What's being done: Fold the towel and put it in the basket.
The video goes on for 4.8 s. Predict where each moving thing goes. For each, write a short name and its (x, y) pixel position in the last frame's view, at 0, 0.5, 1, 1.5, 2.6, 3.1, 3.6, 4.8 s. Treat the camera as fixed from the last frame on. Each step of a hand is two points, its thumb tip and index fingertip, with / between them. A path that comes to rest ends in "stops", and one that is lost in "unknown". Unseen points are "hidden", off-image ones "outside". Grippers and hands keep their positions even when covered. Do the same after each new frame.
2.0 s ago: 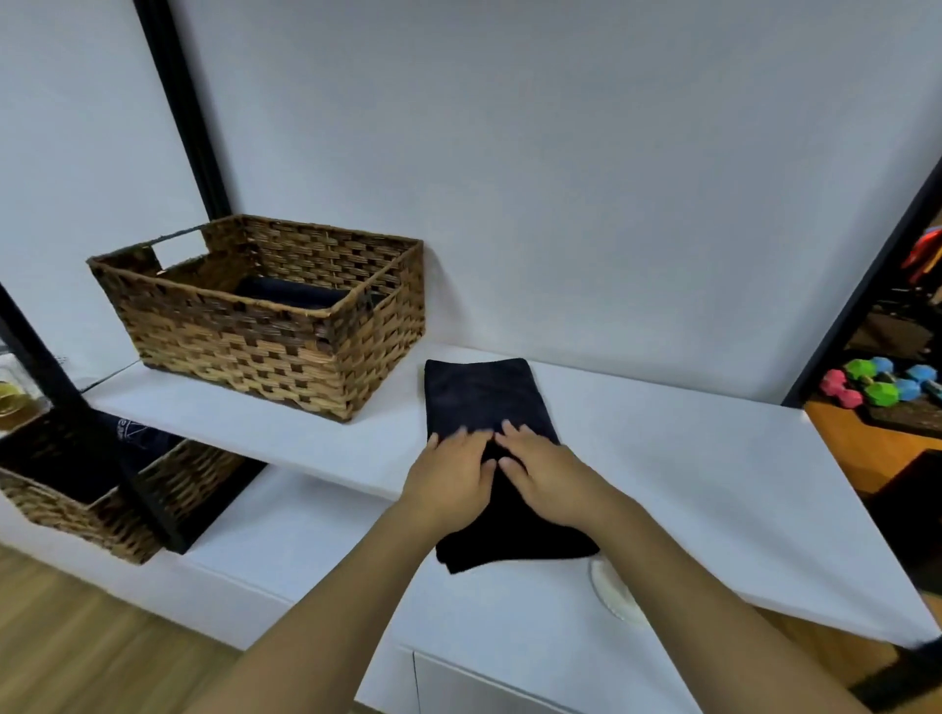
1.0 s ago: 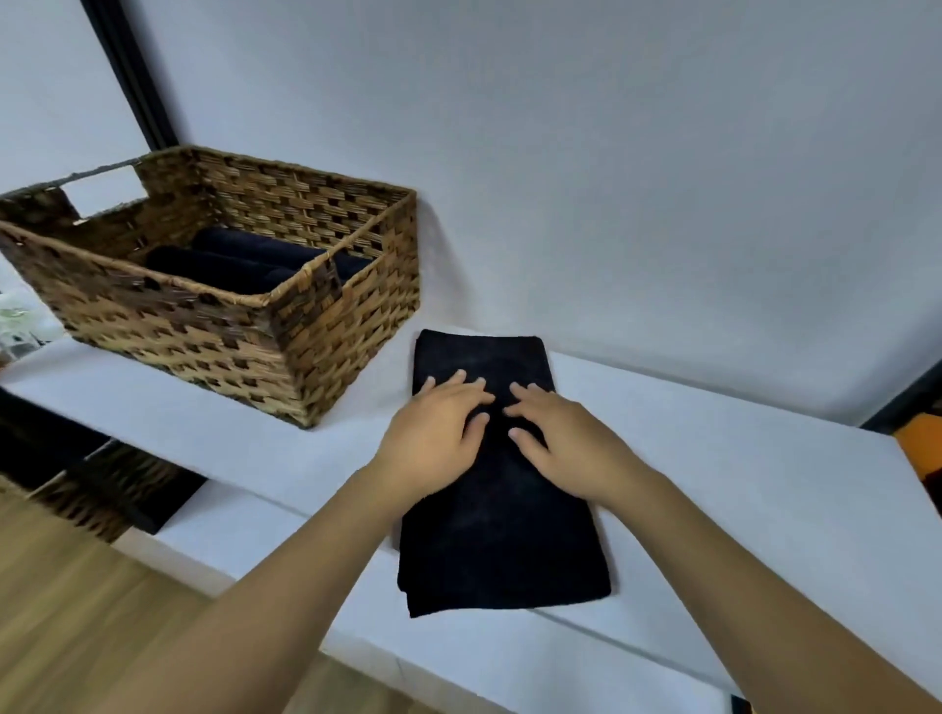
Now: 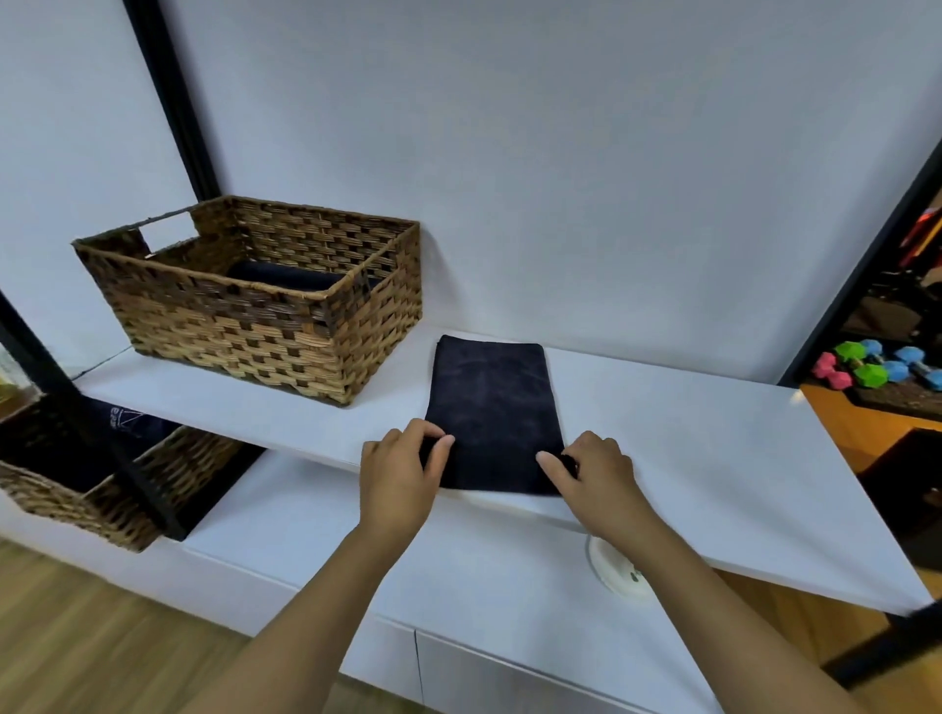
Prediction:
dark navy towel: (495, 415) (490, 409) (493, 404) (490, 392) (494, 367) (487, 386) (490, 386) (511, 366)
left hand: (444, 437)/(439, 441) (500, 491)/(518, 473) (454, 436)/(461, 433) (495, 449)/(503, 434) (492, 360)/(480, 383) (486, 369)/(476, 395) (478, 369)/(471, 394) (508, 336)/(496, 349)
right hand: (543, 455)/(577, 487) (504, 463)/(488, 439) (544, 442)/(550, 451) (522, 459)/(524, 446) (501, 393)/(517, 400) (507, 387)/(519, 405) (505, 355)/(512, 369) (520, 330)/(530, 352)

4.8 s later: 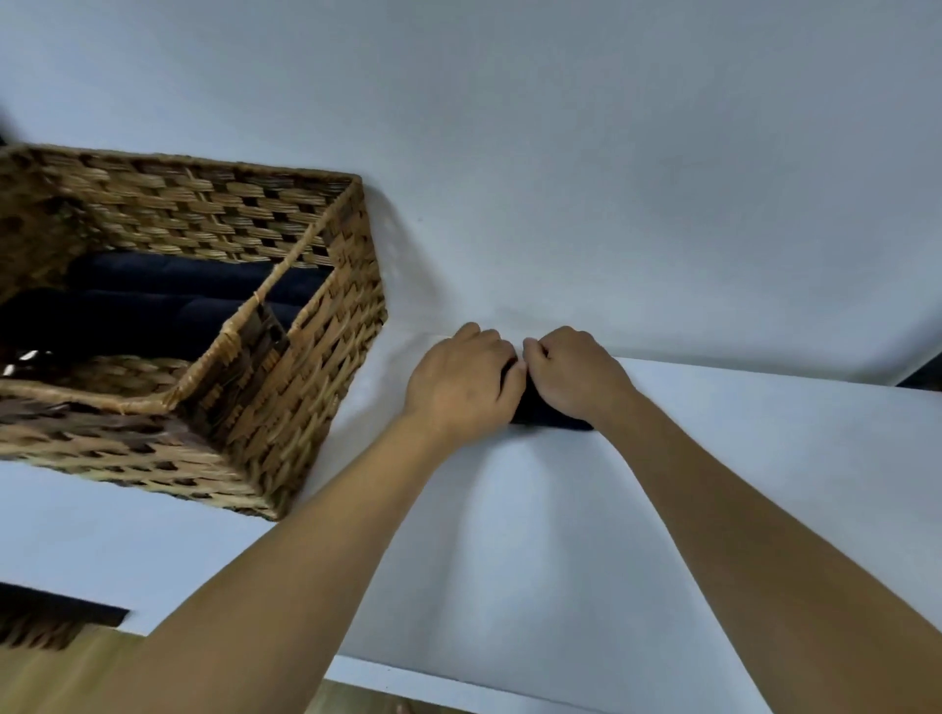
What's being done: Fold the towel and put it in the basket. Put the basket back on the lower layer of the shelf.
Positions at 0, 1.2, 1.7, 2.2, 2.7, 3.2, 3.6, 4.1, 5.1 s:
dark navy towel: (527, 395) (245, 279) outside (55, 146) (165, 248) (186, 273) (174, 273) (163, 268) (45, 295)
brown wicker basket: (169, 331) (169, 331) (169, 331) (169, 331) (169, 331) (169, 331) (169, 331) (169, 331) (137, 370)
left hand: (523, 360)/(504, 377) (190, 381)/(246, 134) outside (6, 184)/(18, 136) (102, 260)/(130, 258) (122, 287)/(162, 255) (144, 283)/(175, 248) (122, 269)/(150, 231) outside
right hand: (535, 338)/(555, 375) (237, 375)/(195, 206) (52, 186)/outside (70, 162)/(116, 127) (187, 257)/(253, 248) (190, 303)/(258, 253) (179, 307)/(206, 249) (158, 306)/(205, 235) (279, 298)/(247, 256)

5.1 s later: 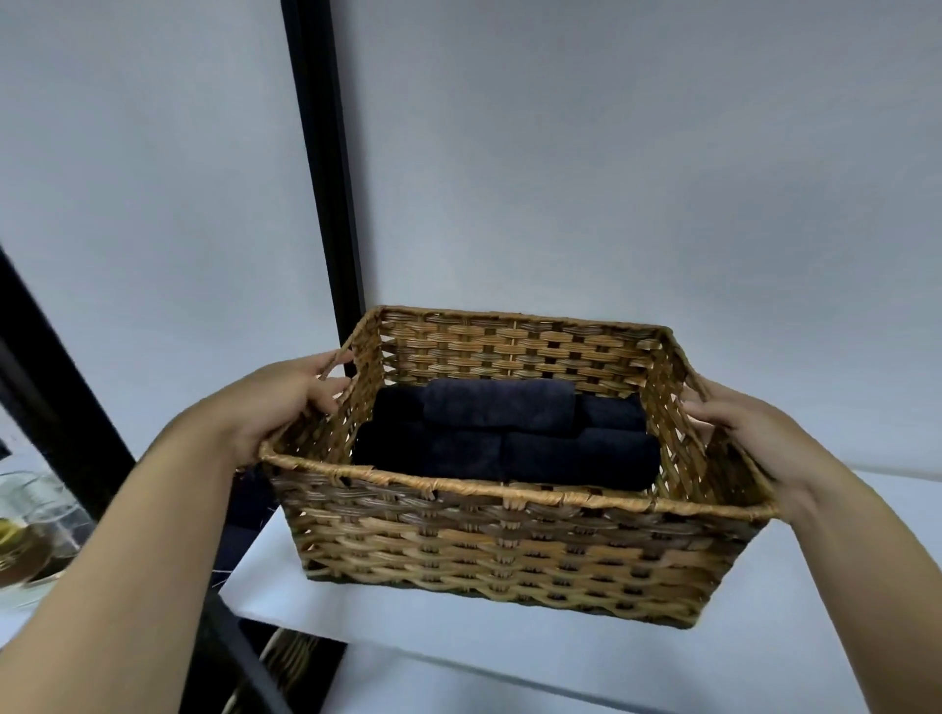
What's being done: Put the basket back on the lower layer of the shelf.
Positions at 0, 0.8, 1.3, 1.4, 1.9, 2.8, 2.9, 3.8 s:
dark navy towel: (499, 403) outside hidden hidden outside outside outside outside
brown wicker basket: (512, 464) outside outside outside outside outside outside outside
left hand: (324, 416)/(363, 365) outside unknown
right hand: (688, 411)/(658, 381) outside unknown

